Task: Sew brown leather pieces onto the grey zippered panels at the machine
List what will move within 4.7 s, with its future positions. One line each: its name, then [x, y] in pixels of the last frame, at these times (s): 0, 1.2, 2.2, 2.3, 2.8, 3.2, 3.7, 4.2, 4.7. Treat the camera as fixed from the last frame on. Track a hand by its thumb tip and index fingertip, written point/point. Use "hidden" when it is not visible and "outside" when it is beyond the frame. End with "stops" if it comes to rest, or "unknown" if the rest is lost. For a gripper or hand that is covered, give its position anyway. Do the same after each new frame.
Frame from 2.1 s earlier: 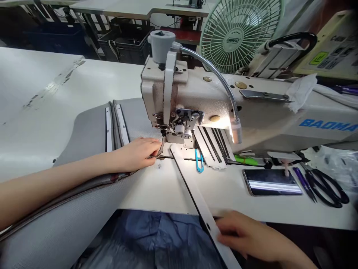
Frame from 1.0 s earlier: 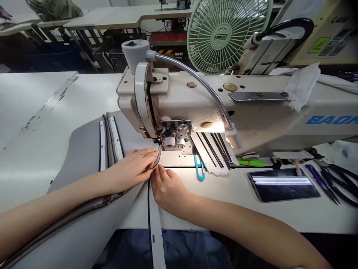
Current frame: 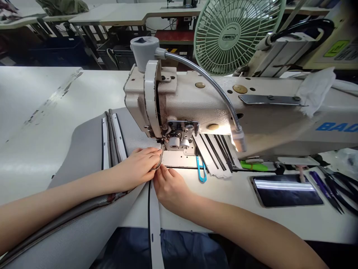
white plastic strip with black edge: [155, 217] [156, 219] [149, 225] [150, 220] [149, 214] [151, 204] [151, 206] [151, 206] [153, 197]
grey zippered panel: [92, 168] [92, 166] [91, 156] [90, 155] [98, 158] [99, 157] [102, 163] [104, 158] [106, 154]
left hand: [155, 167]/[152, 172] [157, 159]/[154, 163] unknown
right hand: [158, 181]/[154, 172] [161, 171]/[156, 165] [114, 211]/[114, 189] [117, 206]/[117, 195] [149, 200]/[150, 176] [151, 188]/[153, 169] [146, 230]/[149, 190] [157, 202]/[149, 191] [160, 182]/[157, 178]

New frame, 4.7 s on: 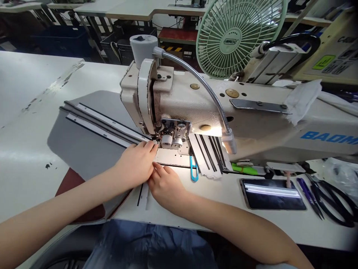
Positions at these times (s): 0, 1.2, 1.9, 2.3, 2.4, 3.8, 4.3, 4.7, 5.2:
grey zippered panel: [101, 146] [100, 136] [98, 123] [104, 117] [107, 118] [108, 104] [110, 101] [109, 101] [113, 102]
left hand: [149, 162]/[156, 149] [149, 157]/[157, 149] [148, 160]/[156, 152] [148, 162]/[152, 161] [145, 165]/[151, 163] [148, 146]/[155, 146] [151, 144]/[156, 144] [151, 145]/[155, 147] [131, 122]/[134, 111]
right hand: [153, 177]/[150, 174] [152, 176]/[151, 175] [154, 170]/[154, 172] [157, 166]/[155, 166] [156, 168]/[154, 166] [162, 155]/[157, 150] stops

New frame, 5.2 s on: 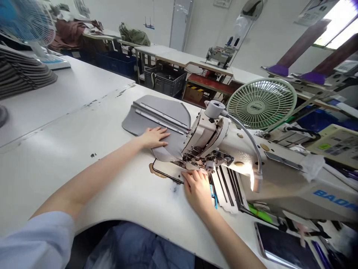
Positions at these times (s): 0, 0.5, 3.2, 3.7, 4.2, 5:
grey zippered panel: [159, 123] [88, 213] hidden hidden hidden hidden
left hand: [168, 141]/[170, 133] [96, 209]/[107, 193] unknown
right hand: [186, 177]/[182, 173] [156, 167]/[152, 170] unknown

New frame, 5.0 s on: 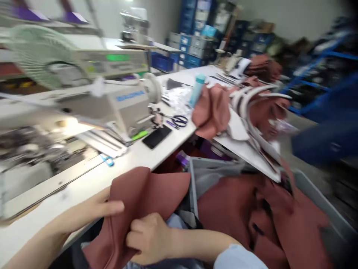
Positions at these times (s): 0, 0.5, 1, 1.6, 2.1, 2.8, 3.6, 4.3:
brown leather piece: [137, 209] outside outside outside outside outside outside outside
right hand: [121, 260]/[132, 245] outside outside outside outside outside outside [6, 238]/outside

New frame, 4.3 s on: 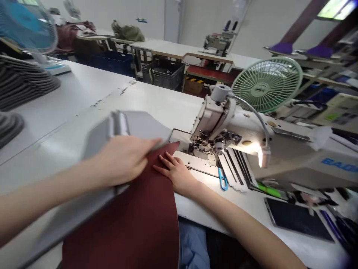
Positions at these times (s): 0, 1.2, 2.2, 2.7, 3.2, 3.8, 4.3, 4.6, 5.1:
brown leather piece: [137, 228] [165, 207] [170, 205] [169, 207] [169, 205] [170, 202] [165, 196] [163, 192] [162, 193]
grey zippered panel: [109, 161] [137, 149] [140, 151] [139, 151] [140, 153] [143, 146] [142, 135] [150, 131] [148, 129]
left hand: [142, 153]/[154, 142] [173, 169]/[183, 165] [182, 167]/[188, 163] [183, 167]/[188, 163] [185, 165]/[185, 169] [189, 156]/[190, 158] [165, 155]/[169, 160] [179, 162]/[189, 154] [186, 158]/[188, 157]
right hand: [161, 180]/[154, 166] [182, 188]/[173, 180] [189, 188]/[179, 177] [188, 189]/[178, 178] [191, 189]/[183, 178] [194, 175]/[185, 165] [195, 190]/[184, 169] [191, 190]/[181, 173] [190, 186]/[181, 168]

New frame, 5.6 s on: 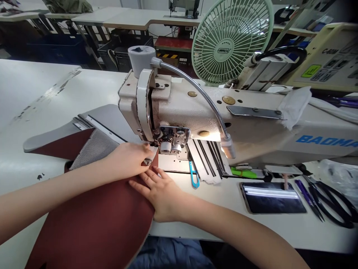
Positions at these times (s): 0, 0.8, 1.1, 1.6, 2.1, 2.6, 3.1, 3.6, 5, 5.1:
brown leather piece: [95, 217] [97, 206] [96, 204] [105, 205] [106, 206] [110, 206] [115, 190] [118, 197] [120, 188] [120, 188]
grey zippered panel: [95, 131] [98, 134] [96, 139] [94, 133] [95, 133] [95, 135] [95, 131] [96, 131] stops
left hand: [148, 161]/[150, 158] [141, 163]/[148, 157] [131, 177]/[132, 180] [138, 170]/[156, 156] [140, 168]/[153, 157] [141, 168]/[155, 156] [145, 155]/[154, 152] [147, 161]/[154, 154] [147, 151]/[154, 151] [149, 155]/[152, 155]
right hand: [145, 208]/[133, 178] [140, 190]/[130, 177] [132, 226]/[121, 214] [130, 226]/[123, 212] [130, 225]/[123, 211] [134, 227]/[126, 212] [141, 205]/[129, 197] [139, 203]/[130, 196] [144, 191]/[130, 188] [144, 191]/[131, 187]

